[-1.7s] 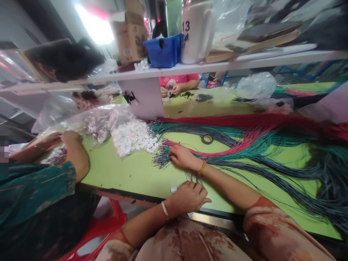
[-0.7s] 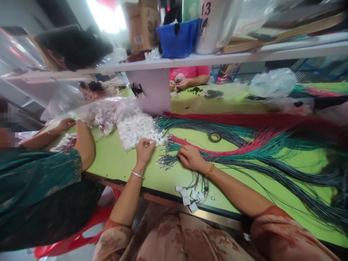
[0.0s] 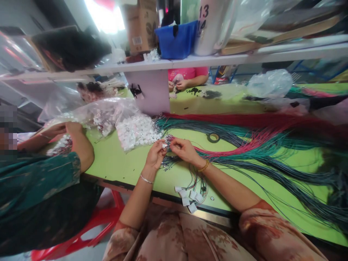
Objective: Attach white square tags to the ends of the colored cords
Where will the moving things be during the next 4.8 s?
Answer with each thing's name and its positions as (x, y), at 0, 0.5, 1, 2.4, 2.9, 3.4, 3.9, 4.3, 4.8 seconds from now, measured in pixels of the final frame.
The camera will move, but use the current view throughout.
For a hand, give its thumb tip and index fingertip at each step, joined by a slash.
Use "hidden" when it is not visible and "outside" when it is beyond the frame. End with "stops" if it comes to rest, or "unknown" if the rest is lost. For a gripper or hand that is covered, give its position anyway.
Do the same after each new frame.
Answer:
right hand: (172, 147)/(171, 150) (172, 149)/(174, 153) (170, 152)/(173, 157) (180, 139)/(184, 141) (172, 145)/(173, 146) (174, 150)/(174, 152) (175, 149)/(175, 150) (175, 151)/(174, 150) (174, 152)/(174, 152)

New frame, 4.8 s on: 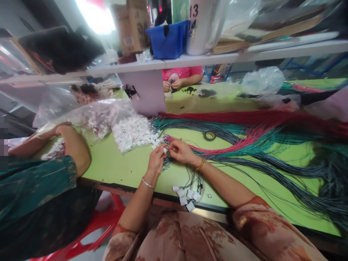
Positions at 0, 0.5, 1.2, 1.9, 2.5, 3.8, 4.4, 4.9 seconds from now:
white square tag: (165, 151) (165, 150) (166, 151) (167, 149) (165, 149) hidden hidden (170, 172)
bunch of cords with white tags: (187, 197) (187, 197) (187, 197) (187, 197) (187, 197) (187, 197) (204, 217) (199, 211)
left hand: (165, 147)/(166, 145) (165, 147)/(165, 146) (168, 148)/(168, 148) (168, 147)/(167, 145) (165, 147)/(165, 145) (184, 163)/(184, 160) (206, 196)/(206, 189) (159, 155)/(160, 150)
right hand: (171, 152)/(171, 152) (168, 152)/(171, 155) (177, 136)/(176, 138) (169, 145)/(170, 147) (172, 148)/(173, 149) (178, 149)/(179, 148) (183, 147)/(184, 147) (181, 163)/(181, 159)

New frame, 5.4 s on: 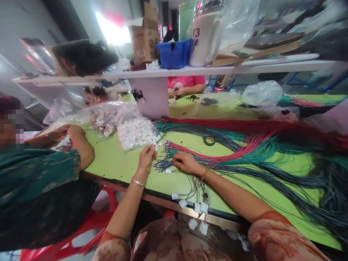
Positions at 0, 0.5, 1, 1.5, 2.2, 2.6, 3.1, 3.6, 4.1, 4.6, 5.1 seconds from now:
white square tag: (154, 147) (154, 150) (154, 151) (162, 152) (164, 153) (165, 154) (163, 157) (171, 153) (171, 157) (170, 156) (167, 154)
left hand: (155, 148)/(155, 147) (152, 149)/(151, 148) (153, 150)/(153, 148) (161, 150)/(161, 149) (164, 151)/(163, 150) (166, 153)/(164, 152) (163, 154)/(163, 153) (171, 151)/(171, 151) (172, 154)/(172, 153) (170, 153)/(170, 153) (166, 152)/(166, 151)
right hand: (174, 163)/(175, 164) (174, 158)/(175, 160) (163, 156)/(164, 158) (168, 152)/(171, 155) (169, 153)/(171, 157) (167, 156)/(170, 160) (178, 153)/(178, 154) (178, 148)/(178, 150) (178, 147)/(179, 149) (168, 147)/(168, 146) (172, 153)/(173, 154)

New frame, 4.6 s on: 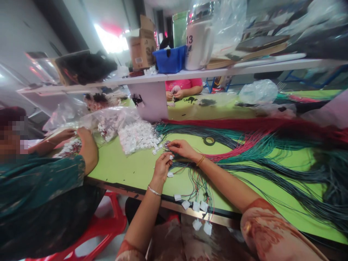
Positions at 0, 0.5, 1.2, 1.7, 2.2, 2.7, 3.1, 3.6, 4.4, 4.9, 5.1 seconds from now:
right hand: (169, 149)/(169, 148) (173, 154)/(174, 155) (175, 157)/(177, 160) (174, 158)/(176, 160) (178, 157)/(178, 158) (177, 158)/(178, 160) (175, 159)/(177, 161) (172, 145)/(175, 146) (177, 154)/(179, 157) (175, 156)/(179, 159) (175, 157)/(179, 160)

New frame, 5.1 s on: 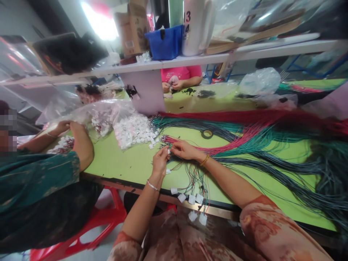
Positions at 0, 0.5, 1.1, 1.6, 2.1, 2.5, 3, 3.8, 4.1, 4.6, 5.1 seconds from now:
white square tag: (169, 152) (202, 178) (208, 194) stops
white square tag: hidden hidden (150, 144) (145, 147) (160, 148) (162, 148) (165, 150) (163, 150) (164, 150) (164, 150) (166, 152)
left hand: (169, 149)/(169, 147) (201, 183)/(206, 183) (153, 149)/(156, 144) (149, 146)/(148, 144) (158, 144)/(159, 146) (160, 143)/(162, 146) (165, 146)/(166, 150) (162, 147)/(160, 149) (164, 148)/(162, 149) (163, 148)/(162, 148) (166, 148)/(166, 148)
right hand: (171, 152)/(175, 155) (173, 148)/(175, 152) (169, 156)/(170, 157) (167, 152)/(169, 153) (167, 150)/(167, 151) (170, 150)/(170, 152) (167, 152)/(171, 155) (177, 142)/(177, 144) (171, 141)/(173, 142) (170, 149)/(171, 151) (169, 149)/(173, 153)

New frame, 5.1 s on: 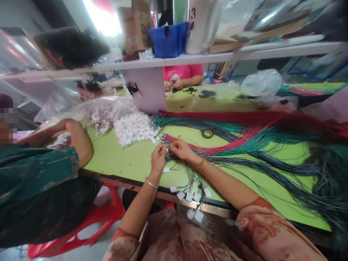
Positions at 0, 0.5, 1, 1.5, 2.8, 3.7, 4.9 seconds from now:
white square tag: (167, 150) (167, 150) (168, 151) (168, 150) (168, 152) (192, 191) (192, 191)
left hand: (167, 147)/(167, 147) (167, 147)/(167, 147) (168, 147)/(169, 148) (169, 148)/(168, 148) (167, 147)/(168, 147) (172, 156)/(177, 152) (152, 147)/(152, 146)
right hand: (170, 148)/(173, 152) (170, 150)/(173, 153) (179, 144)/(181, 144) (176, 139)/(178, 141) (170, 151)/(171, 153) (172, 156)/(172, 157) (157, 151)/(160, 153)

